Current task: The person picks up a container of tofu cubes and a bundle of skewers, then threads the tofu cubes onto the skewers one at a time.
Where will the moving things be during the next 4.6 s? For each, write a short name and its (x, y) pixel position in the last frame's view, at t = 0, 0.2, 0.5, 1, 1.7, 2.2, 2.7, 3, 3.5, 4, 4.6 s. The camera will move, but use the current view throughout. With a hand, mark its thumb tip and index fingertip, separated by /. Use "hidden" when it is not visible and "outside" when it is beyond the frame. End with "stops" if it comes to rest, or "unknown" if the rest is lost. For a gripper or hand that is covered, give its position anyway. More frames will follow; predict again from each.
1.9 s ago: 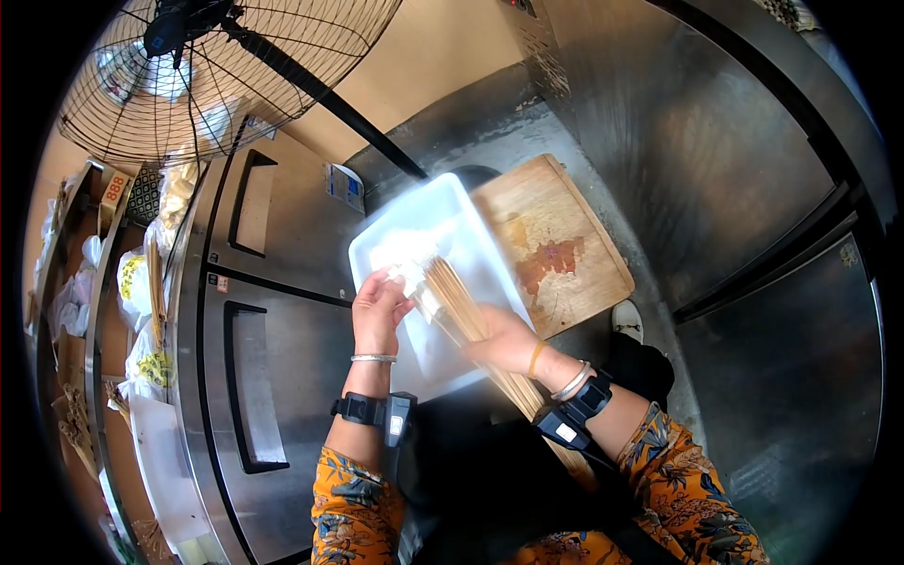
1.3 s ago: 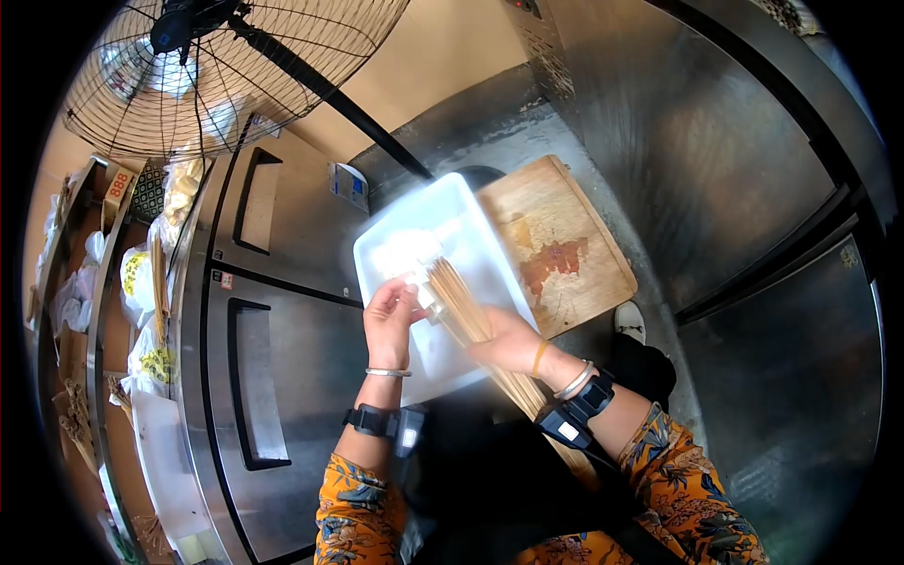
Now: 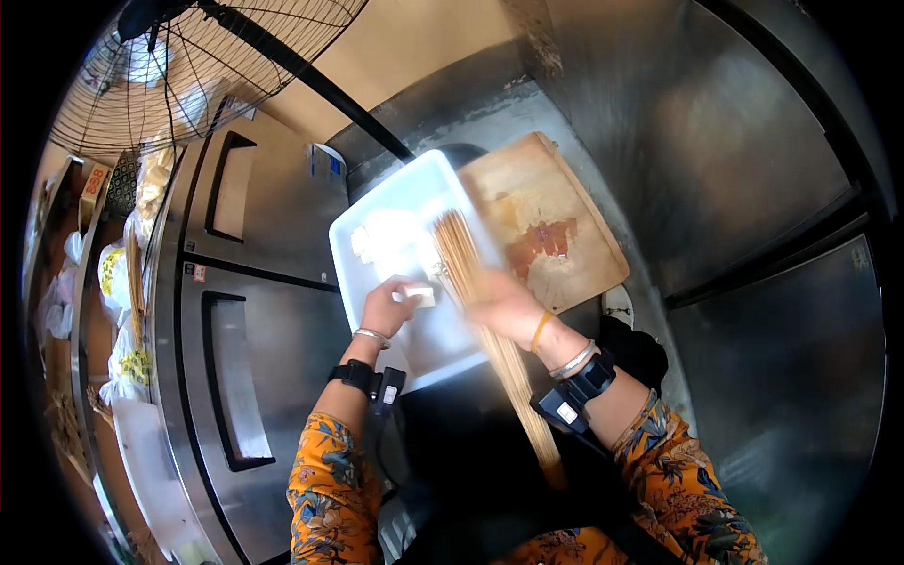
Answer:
white tofu cube: (421, 295) (422, 298) (411, 292) (414, 300) (376, 248) (371, 263) (376, 256) (376, 259) (379, 260) (383, 267) (387, 268)
left hand: (420, 298)/(414, 286) (418, 293)/(407, 288) (410, 290)/(402, 293) (409, 298)/(404, 292) (370, 255)/(376, 236) (368, 270)/(367, 255) (362, 258)/(368, 246) (360, 258)/(368, 244) (369, 259)/(369, 243) (367, 263)/(370, 251) (370, 266)/(370, 251)
right hand: (468, 313)/(457, 289) (467, 317)/(455, 291) (462, 314)/(455, 284) (466, 311)/(457, 276) (458, 319)/(455, 290) (455, 322)/(450, 291) (455, 324)/(444, 289) (452, 328)/(444, 290) (450, 327)/(446, 296) (446, 333)/(443, 304) unknown

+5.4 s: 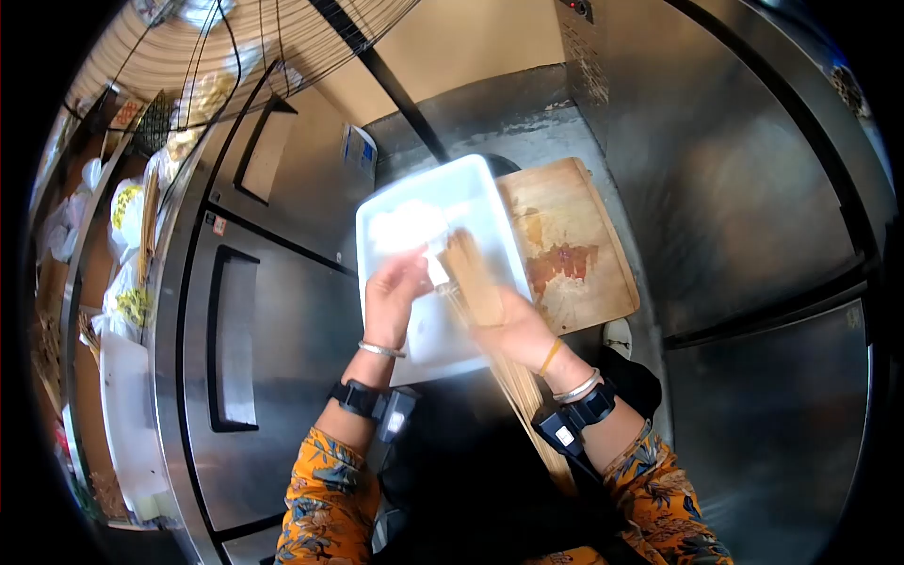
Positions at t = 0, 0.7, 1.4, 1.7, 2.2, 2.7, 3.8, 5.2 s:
white tofu cube: (436, 270) (454, 255) (436, 279) (438, 275) (437, 278) (435, 281) (433, 284) hidden
white tofu cube: hidden hidden (409, 253) (405, 261) (388, 251) (404, 253) (417, 260) hidden
left hand: (419, 264)/(420, 246) (464, 276)/(460, 268) (397, 239)/(405, 231) (402, 247)/(411, 236) (397, 256)/(395, 242) (389, 243)/(400, 240) (404, 250)/(408, 242) (477, 315)/(470, 294)
right hand: (474, 331)/(468, 299) (487, 315)/(482, 285) (474, 326)/(473, 291) (479, 327)/(476, 294) (476, 327)/(473, 295) (472, 329)/(468, 296) (468, 335)/(461, 304) (488, 314)/(484, 282)

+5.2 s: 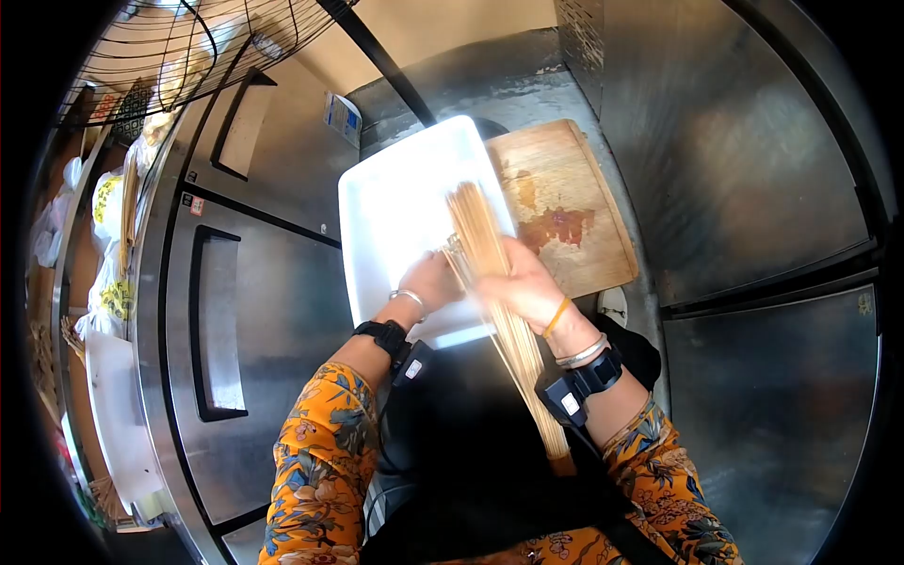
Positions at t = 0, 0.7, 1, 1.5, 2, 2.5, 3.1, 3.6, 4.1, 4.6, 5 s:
white tofu cube: hidden (426, 261) (399, 246) (398, 225) (402, 223) (409, 227) (432, 242) hidden hidden hidden hidden
white tofu cube: hidden hidden hidden hidden hidden hidden hidden (430, 269) (386, 224) (403, 223) (417, 238)
left hand: (468, 283)/(460, 260) (436, 261)/(416, 265) (382, 231)/(396, 241) (379, 215)/(389, 209) (385, 211)/(394, 203) (394, 218)/(397, 205) (417, 231)/(417, 212) (438, 276)/(428, 266) (374, 218)/(383, 206) (384, 213)/(390, 200) (405, 228)/(404, 217)
right hand: (479, 281)/(474, 247) (479, 280)/(473, 247) (466, 292)/(463, 255) (460, 294)/(459, 259) (459, 299)/(455, 266) (458, 300)/(451, 264) (467, 290)/(462, 260) (473, 286)/(471, 248) (460, 293)/(459, 255) stops

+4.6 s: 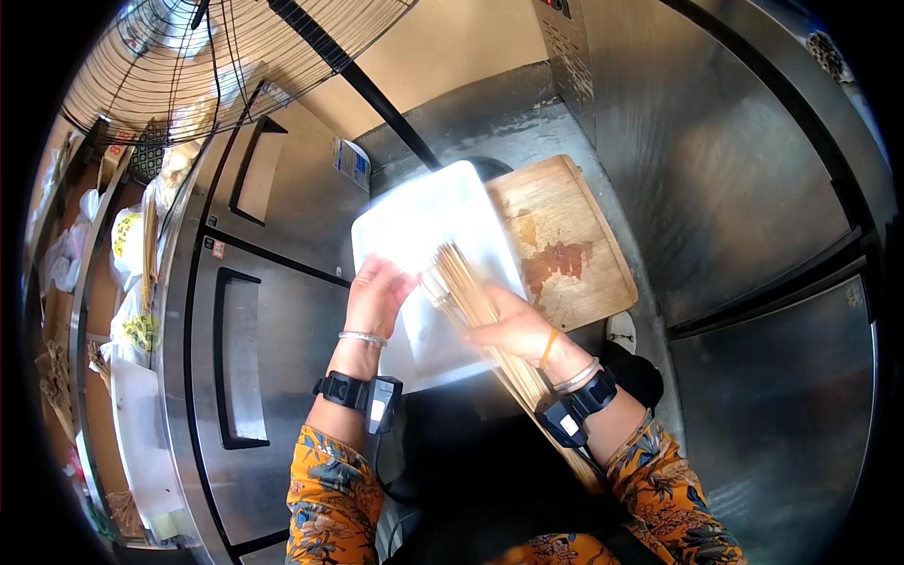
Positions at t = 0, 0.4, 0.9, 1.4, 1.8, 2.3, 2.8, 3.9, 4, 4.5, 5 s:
bundle of bamboo skewers: (513, 363) (512, 363) (511, 361) (493, 351) (467, 345) (460, 323) (465, 322) (473, 328) stops
white tofu cube: (411, 267) (424, 281) (431, 284) hidden hidden hidden hidden hidden hidden hidden hidden
left hand: (394, 258)/(398, 246) (413, 272)/(412, 262) (422, 277)/(419, 256) (445, 311)/(442, 297) (427, 307)/(444, 310) (399, 239)/(394, 213) (411, 239)/(406, 216) (432, 307)/(427, 290) (413, 288)/(408, 266) (390, 252)/(412, 230) (390, 255)/(401, 241)
right hand: (465, 333)/(464, 300) (468, 333)/(462, 299) (469, 327)/(465, 296) (460, 312)/(456, 287) (436, 312)/(422, 300) (438, 305)/(429, 288) (437, 305)/(428, 284) (439, 296)/(436, 280) (442, 297)/(437, 281) (440, 297)/(432, 280) (436, 297)/(429, 278)

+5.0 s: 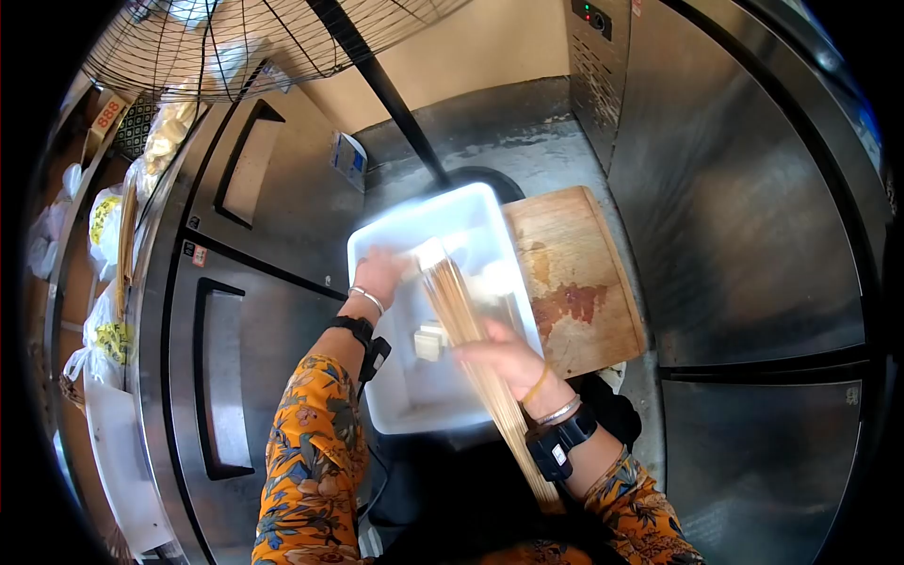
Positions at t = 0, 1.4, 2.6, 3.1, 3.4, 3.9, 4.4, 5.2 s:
bundle of bamboo skewers: (490, 381) (492, 397) (493, 401) (490, 399) (490, 399) (491, 398) stops
white tofu cube: (408, 264) (383, 280) (395, 278) (397, 281) (397, 282) (411, 298) (417, 306) (431, 306)
left hand: (391, 277)/(404, 262) (390, 286)/(394, 266) (382, 271)/(385, 257) (385, 271)/(381, 255) (385, 273)/(382, 257) (407, 292)/(405, 277) (398, 294)/(397, 279) (420, 308)/(425, 288)

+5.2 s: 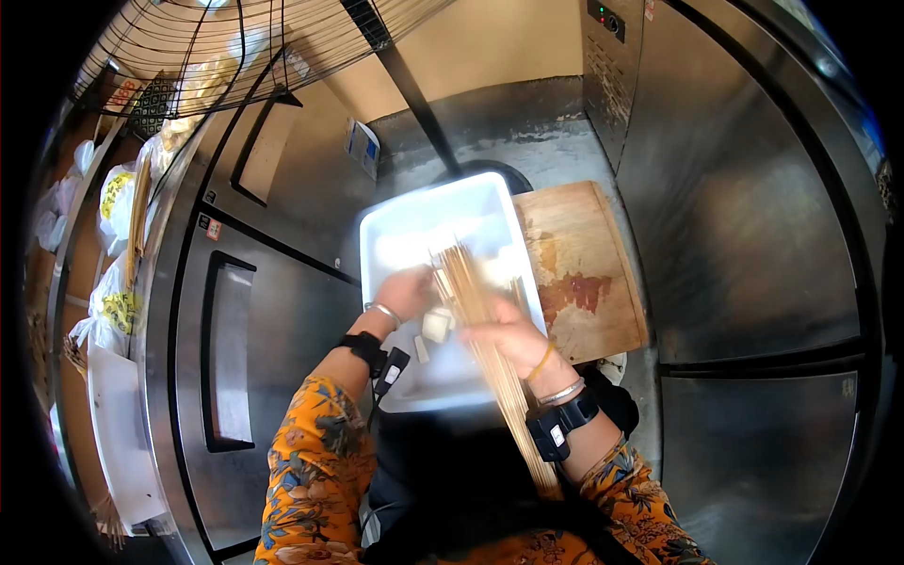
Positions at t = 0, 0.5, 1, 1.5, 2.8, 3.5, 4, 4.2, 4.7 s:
white tofu cube: hidden (404, 261) (412, 267) (420, 275) hidden hidden hidden hidden hidden
white tofu cube: hidden hidden hidden hidden hidden hidden (429, 313) (412, 287) (412, 261)
left hand: (429, 290)/(434, 271) (392, 260)/(394, 244) (402, 261)/(406, 246) (413, 272)/(414, 253) (438, 331)/(441, 310) (433, 336)/(440, 319) (430, 322)/(430, 302) (407, 278)/(409, 271) (400, 253)/(404, 246)
right hand: (463, 334)/(455, 300) (456, 341)/(450, 321) (457, 338)/(452, 319) (456, 340)/(448, 306) (468, 325)/(463, 294) (466, 327)/(462, 294) (464, 330)/(460, 297) (460, 335)/(456, 300) (455, 337)/(451, 305)

